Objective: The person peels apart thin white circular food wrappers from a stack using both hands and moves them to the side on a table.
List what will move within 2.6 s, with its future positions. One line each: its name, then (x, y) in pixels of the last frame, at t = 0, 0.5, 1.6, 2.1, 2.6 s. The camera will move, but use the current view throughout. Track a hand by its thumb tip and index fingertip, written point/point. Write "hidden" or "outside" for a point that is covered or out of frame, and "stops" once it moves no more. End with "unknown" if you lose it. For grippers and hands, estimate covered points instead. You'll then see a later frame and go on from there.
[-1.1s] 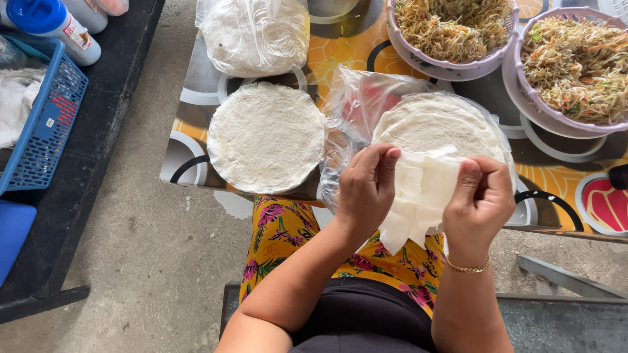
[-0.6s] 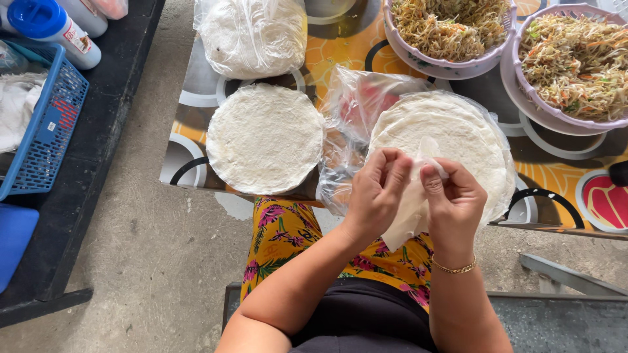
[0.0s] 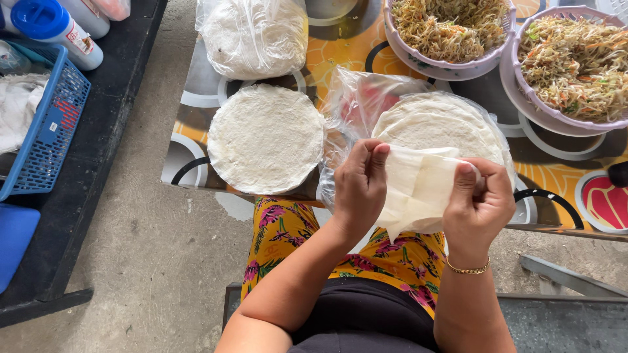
left hand: (384, 147)/(382, 151) (407, 162)/(403, 162) (417, 183)/(405, 168) (384, 150)/(381, 151) (421, 181)/(410, 162)
right hand: (460, 164)/(460, 170) (430, 168)/(430, 162) (429, 171)/(431, 171) (483, 162)/(483, 173) (429, 173)/(434, 169)

